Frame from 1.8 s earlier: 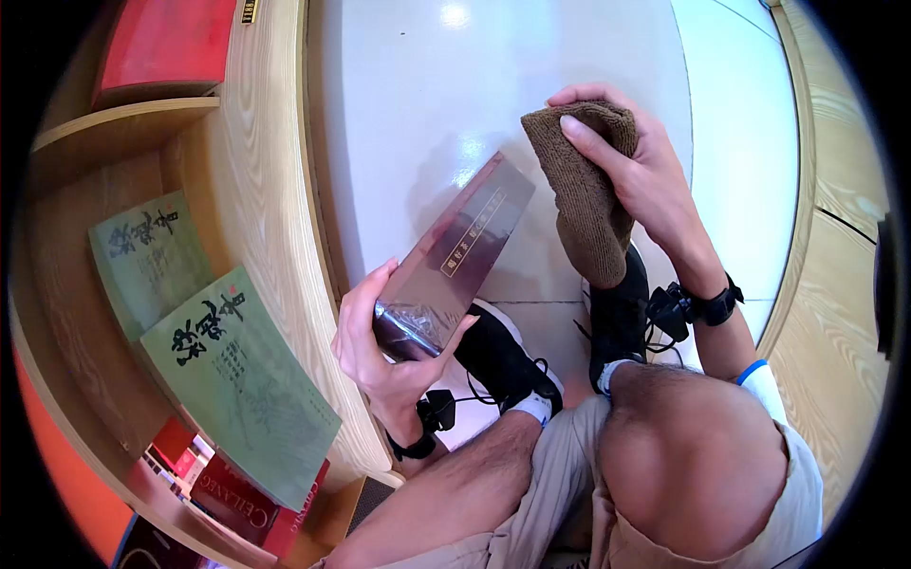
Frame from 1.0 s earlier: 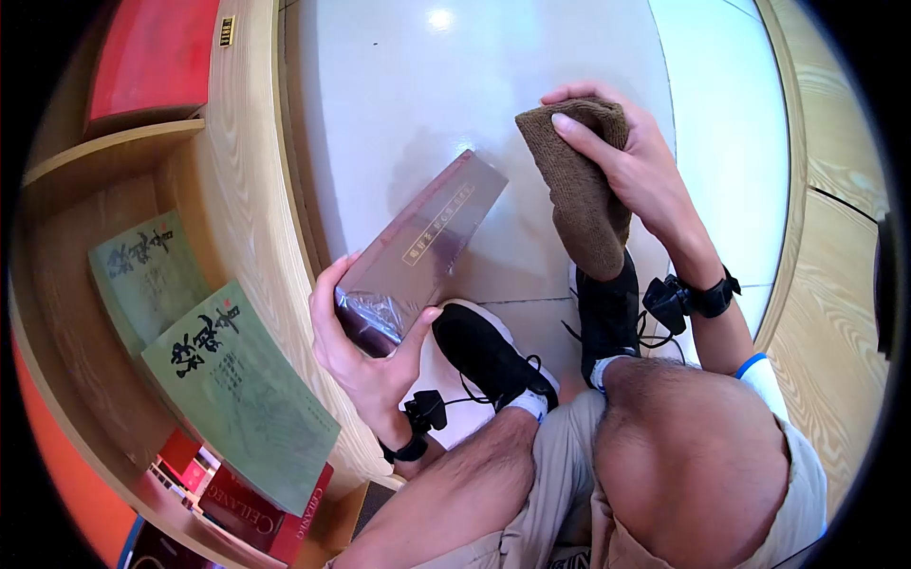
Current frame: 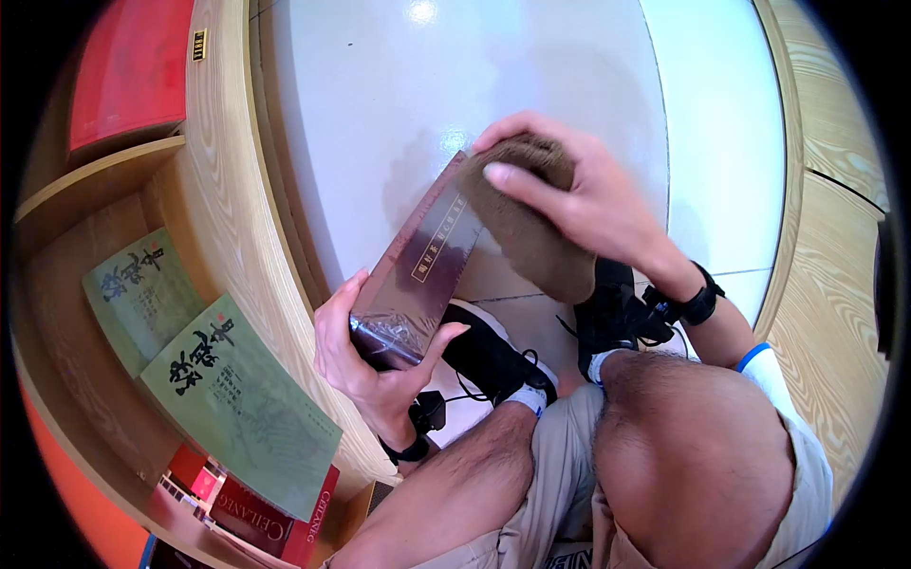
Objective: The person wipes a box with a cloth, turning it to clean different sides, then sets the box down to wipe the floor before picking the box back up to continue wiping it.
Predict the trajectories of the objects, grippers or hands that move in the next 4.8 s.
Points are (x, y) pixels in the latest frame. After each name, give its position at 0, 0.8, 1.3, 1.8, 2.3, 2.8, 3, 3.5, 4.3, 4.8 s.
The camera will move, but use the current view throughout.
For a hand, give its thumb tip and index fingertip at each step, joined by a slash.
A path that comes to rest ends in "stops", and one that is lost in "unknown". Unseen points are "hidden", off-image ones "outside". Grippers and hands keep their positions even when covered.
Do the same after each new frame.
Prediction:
brown plastic-wrapped box: (419, 262) (421, 259) (420, 261) (414, 261) (417, 261) (420, 261) (419, 261) (410, 285) (414, 288) (414, 276)
brown cloth: (524, 216) (422, 276) (433, 280) (444, 284) (460, 284) (479, 280) (493, 274) (446, 234) (439, 250) (449, 252)
left hand: (455, 310)/(349, 274) (437, 290)/(353, 265) (438, 295)/(351, 269) (440, 298)/(353, 267) (436, 303)/(353, 267) (439, 300)/(354, 269) (441, 298)/(355, 266) (444, 296)/(357, 263) (444, 290)/(360, 263) (443, 300)/(358, 264)
right hand: (492, 173)/(482, 146) (416, 302)/(385, 270) (418, 292)/(396, 270) (450, 300)/(414, 279) (461, 304)/(428, 273) (473, 287)/(452, 277) (486, 280)/(463, 271) (416, 230)/(399, 215) (412, 270)/(409, 247) (422, 266)/(410, 244)

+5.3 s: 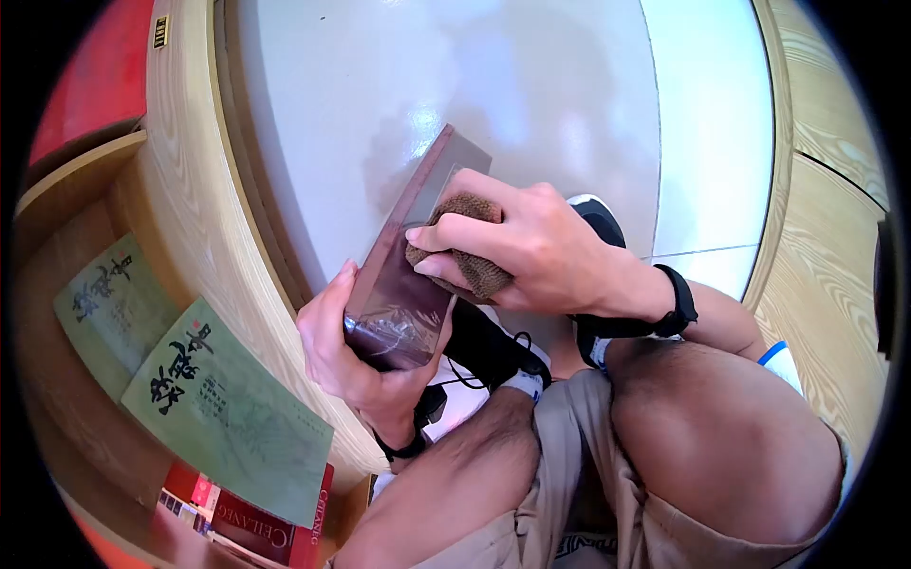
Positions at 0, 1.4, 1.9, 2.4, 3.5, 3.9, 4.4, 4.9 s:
brown plastic-wrapped box: (410, 250) (407, 277) (399, 287) (403, 279) (411, 253) stops
brown cloth: (461, 248) (469, 235) (428, 237) (437, 230) (467, 219) (483, 216) (504, 217) (524, 213)
right hand: (435, 262)/(421, 238) (427, 257)/(427, 221) (402, 248)/(393, 226) (408, 232)/(403, 211) (434, 219)/(431, 185) (448, 216)/(455, 193) (472, 215)/(475, 195) (494, 216)/(495, 195)

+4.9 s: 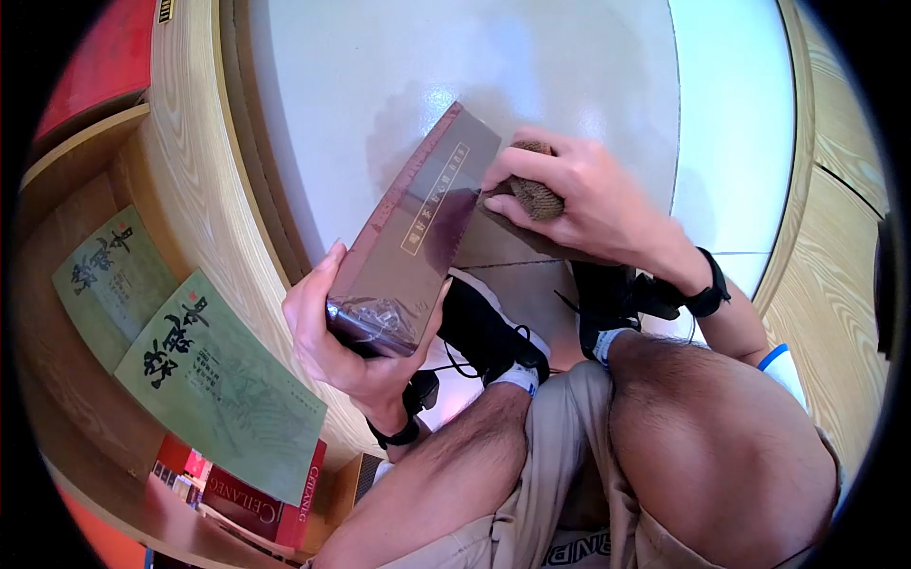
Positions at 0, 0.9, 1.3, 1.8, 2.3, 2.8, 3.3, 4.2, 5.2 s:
brown cloth: (530, 199) (464, 197) (473, 183) (484, 180) (495, 181) (515, 183) (531, 192) (477, 166) (482, 165)
right hand: (497, 200)/(500, 178) (420, 197)/(418, 170) (430, 178)/(427, 150) (442, 166)/(442, 140) (450, 163)/(453, 139) (469, 163)/(475, 142) (488, 170)/(495, 150) (440, 166)/(432, 127) (439, 155)/(429, 126)

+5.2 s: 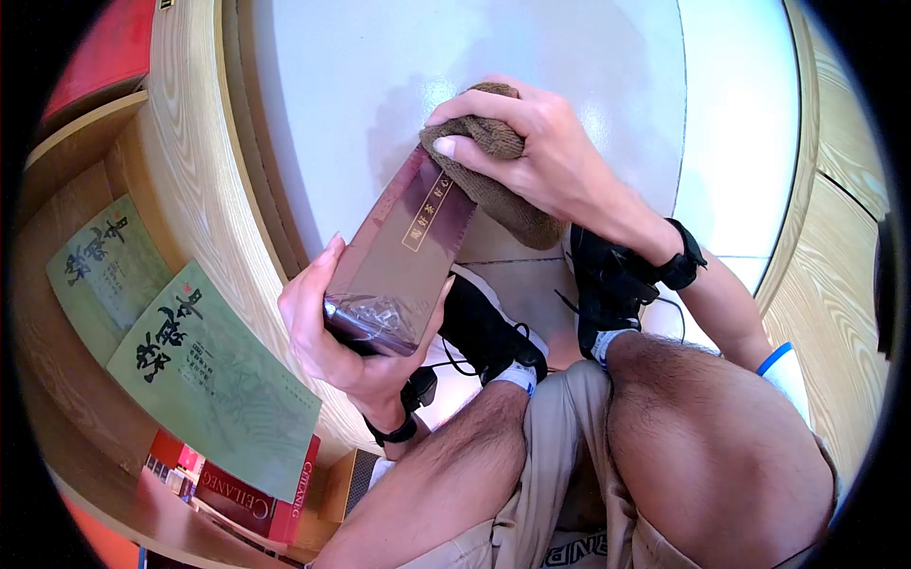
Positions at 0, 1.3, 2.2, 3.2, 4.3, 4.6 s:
brown cloth: (490, 159) (523, 161) (559, 181) (493, 143) (492, 144) (503, 147)
right hand: (445, 147)/(436, 117) (482, 135)/(479, 112) (521, 155)/(522, 130) (484, 185)/(449, 103) (495, 159)/(442, 100) (501, 158)/(455, 99)

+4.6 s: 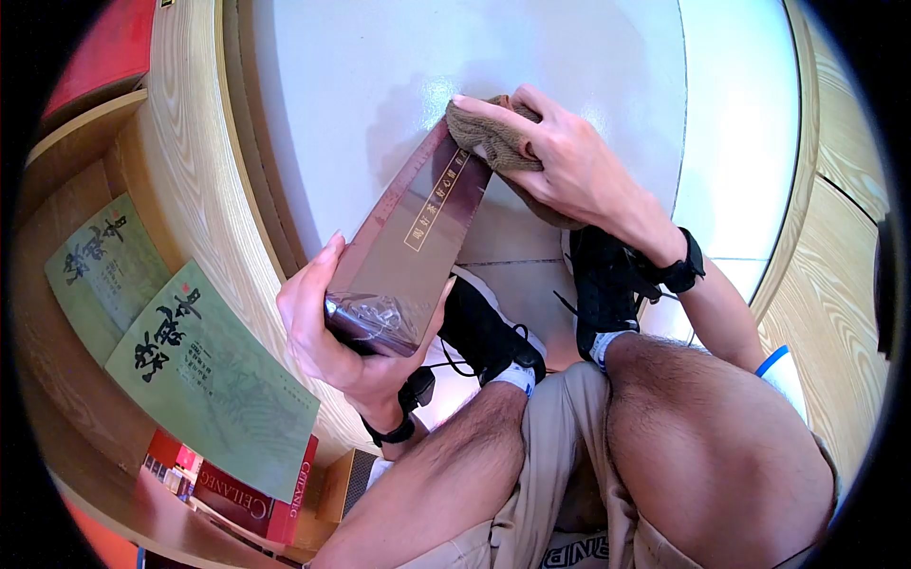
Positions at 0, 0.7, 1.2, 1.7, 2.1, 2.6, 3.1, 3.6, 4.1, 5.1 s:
brown cloth: (504, 148) (523, 154) (537, 159) (552, 170) (570, 136) (526, 129) (517, 138) (521, 140) (524, 141) (535, 161)
right hand: (501, 159)/(456, 99) (506, 163)/(476, 101) (518, 165)/(496, 108) (536, 175)/(511, 120) (532, 108)/(530, 81) (488, 71)/(485, 78) (471, 100)/(466, 101) (482, 113)/(477, 96) (486, 124)/(477, 98) (506, 161)/(490, 110)

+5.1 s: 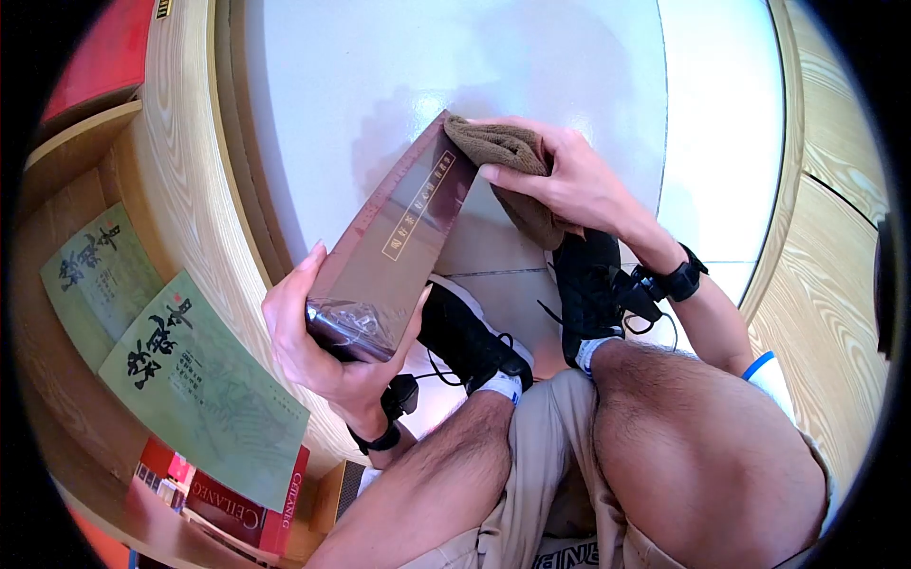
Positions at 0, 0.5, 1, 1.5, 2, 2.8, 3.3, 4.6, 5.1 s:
brown plastic-wrapped box: (393, 238) (393, 238) (393, 237) (392, 238) (394, 236) (393, 238) (388, 244) (377, 249) (383, 241)
brown cloth: (512, 171) (543, 161) (518, 179) (527, 190) (531, 204) (529, 223) (532, 231) (486, 290) (528, 213)
right hand: (484, 172)/(469, 123) (521, 119)/(516, 110) (487, 136)/(485, 134) (497, 153)/(502, 150) (501, 175)/(515, 167) (500, 205)/(508, 184) (507, 248)/(492, 201) (468, 324)/(440, 271) (514, 254)/(495, 198)

